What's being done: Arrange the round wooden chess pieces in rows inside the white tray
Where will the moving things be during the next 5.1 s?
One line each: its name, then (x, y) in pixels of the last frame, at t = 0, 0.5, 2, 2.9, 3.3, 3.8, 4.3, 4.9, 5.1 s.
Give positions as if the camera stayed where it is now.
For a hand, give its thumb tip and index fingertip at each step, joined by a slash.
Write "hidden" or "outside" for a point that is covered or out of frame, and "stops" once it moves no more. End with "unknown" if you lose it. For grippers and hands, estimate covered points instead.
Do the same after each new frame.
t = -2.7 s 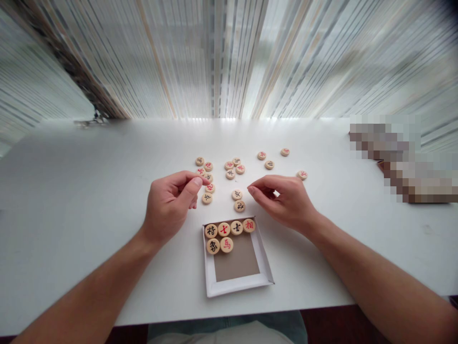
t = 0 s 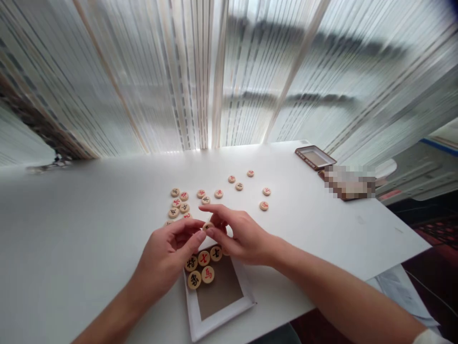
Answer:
round wooden chess piece with black horse character: (208, 227) (212, 243) (218, 241) (213, 236) (212, 232) (210, 235) (212, 238) (216, 243) (214, 240)
left hand: (207, 234)/(208, 229) (210, 243)/(211, 243) (212, 255)/(222, 237) (207, 244)/(212, 233) (209, 243)/(210, 228) (210, 240)/(211, 237) (215, 251)/(215, 228) (217, 255)/(220, 236) (216, 252)/(217, 233)
right hand: (208, 232)/(196, 213) (214, 253)/(208, 241) (211, 263)/(219, 244) (212, 247)/(210, 233) (212, 248)/(204, 224) (210, 244)/(205, 239) (208, 243)/(212, 247) (211, 258)/(217, 251) (211, 250)/(213, 247)

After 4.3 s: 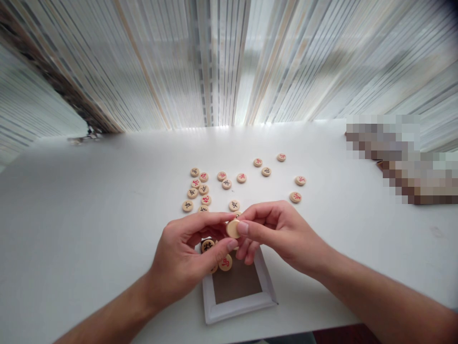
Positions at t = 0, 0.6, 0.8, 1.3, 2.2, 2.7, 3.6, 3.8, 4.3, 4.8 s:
round wooden chess piece with black horse character: (234, 228) (238, 235) (235, 231) (233, 224) (245, 251) (247, 267) (240, 260) stops
left hand: (235, 241)/(237, 217) (238, 246)/(242, 227) (237, 243)/(240, 223) (230, 232)/(235, 223) (215, 219)/(222, 216) (217, 218)/(225, 217) (218, 218)/(228, 220) (219, 219)/(227, 221) (213, 215)/(221, 214) (182, 184)/(188, 182)
right hand: (231, 236)/(233, 238) (234, 255)/(239, 244) (233, 244)/(234, 238) (233, 249)/(229, 226) (251, 255)/(247, 254) (251, 268)/(252, 275) (244, 263)/(247, 272) (245, 261)/(246, 271) (254, 214)/(261, 231) (261, 181)/(269, 200)

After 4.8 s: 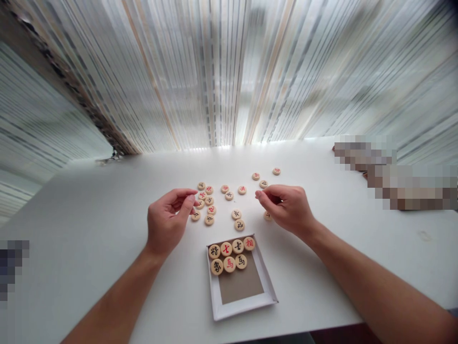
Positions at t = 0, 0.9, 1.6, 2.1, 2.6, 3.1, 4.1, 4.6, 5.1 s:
round wooden chess piece with black horse character: (201, 185) (196, 189) (188, 197) (203, 198) (225, 200) (230, 209) (233, 218) (230, 217) (234, 214)
left hand: (193, 196)/(197, 194) (194, 193)/(200, 190) (190, 199)/(190, 196) (216, 192)/(215, 186) (231, 204)/(229, 195) (234, 213)/(231, 204) (234, 220)/(238, 214) (232, 217)/(235, 210) (236, 225)/(238, 208)
right hand: (258, 192)/(266, 209) (253, 198)/(260, 212) (250, 205)/(259, 217) (247, 207)/(252, 215) (225, 197)/(228, 204) (231, 209)/(238, 221) (233, 215)/(245, 230) (232, 218)/(242, 229) (227, 218)/(243, 225)

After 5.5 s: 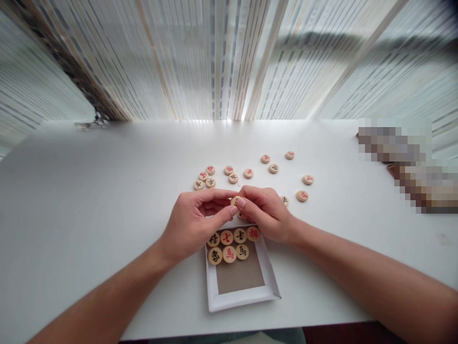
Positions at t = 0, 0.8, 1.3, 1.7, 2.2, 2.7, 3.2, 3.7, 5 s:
round wooden chess piece with black horse character: (236, 203) (238, 200) (234, 196) (233, 194) (233, 193) (233, 192) (232, 193) (232, 194) (233, 201)
left hand: (244, 212)/(245, 195) (245, 210)/(241, 195) (238, 203)/(235, 191) (234, 200)/(233, 189) (236, 197)/(232, 188) (237, 201)/(232, 185) (236, 198)/(233, 190) (239, 200)/(233, 189) (241, 202)/(235, 197)
right hand: (236, 200)/(246, 216) (235, 205)/(244, 212) (237, 198)/(242, 206) (236, 197)/(237, 199) (233, 202)/(227, 188) (235, 200)/(224, 185) (232, 203)/(228, 188) (236, 198)/(232, 194) (228, 211)/(227, 203)

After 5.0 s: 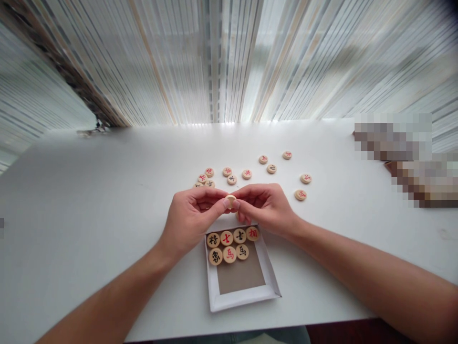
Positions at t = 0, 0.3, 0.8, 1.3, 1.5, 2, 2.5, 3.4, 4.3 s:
round wooden chess piece with black horse character: (231, 202) (234, 202) (233, 204) (233, 201) (234, 203) (233, 198) (233, 199) (234, 203) (251, 256)
left hand: (239, 202)/(233, 198) (239, 204)/(236, 196) (244, 210)/(236, 201) (244, 209)/(239, 193) (245, 213)/(245, 196) (239, 207)/(238, 188) (239, 204)/(236, 191) (240, 209)/(235, 195) (227, 193)/(232, 196)
right hand: (226, 212)/(226, 203) (225, 212)/(232, 205) (226, 216)/(232, 209) (229, 210)/(234, 198) (227, 213)/(237, 205) (230, 210)/(232, 196) (240, 200)/(232, 200) (235, 210)/(228, 203) (254, 261)/(246, 256)

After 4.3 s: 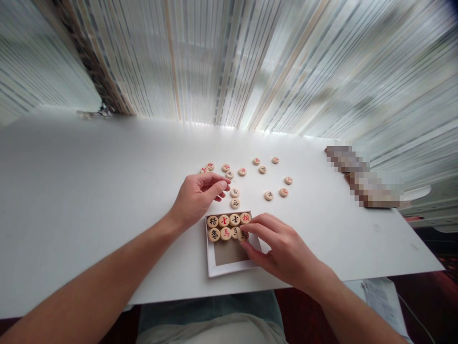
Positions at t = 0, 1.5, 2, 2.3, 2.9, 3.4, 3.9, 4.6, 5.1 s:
left hand: (230, 181)/(232, 185) (201, 159)/(205, 164) (204, 163)/(208, 169) (201, 161)/(205, 166) (202, 164)/(205, 167) (203, 167)/(204, 170) (208, 176)/(208, 174) (196, 168)/(198, 166) (199, 169)/(202, 169)
right hand: (246, 238)/(240, 233) (244, 167)/(242, 172) (252, 172)/(248, 175) (254, 172)/(249, 176) (252, 174)/(248, 178) (252, 172)/(249, 177) (252, 172)/(248, 176) (258, 169)/(247, 165) (243, 182)/(236, 181)

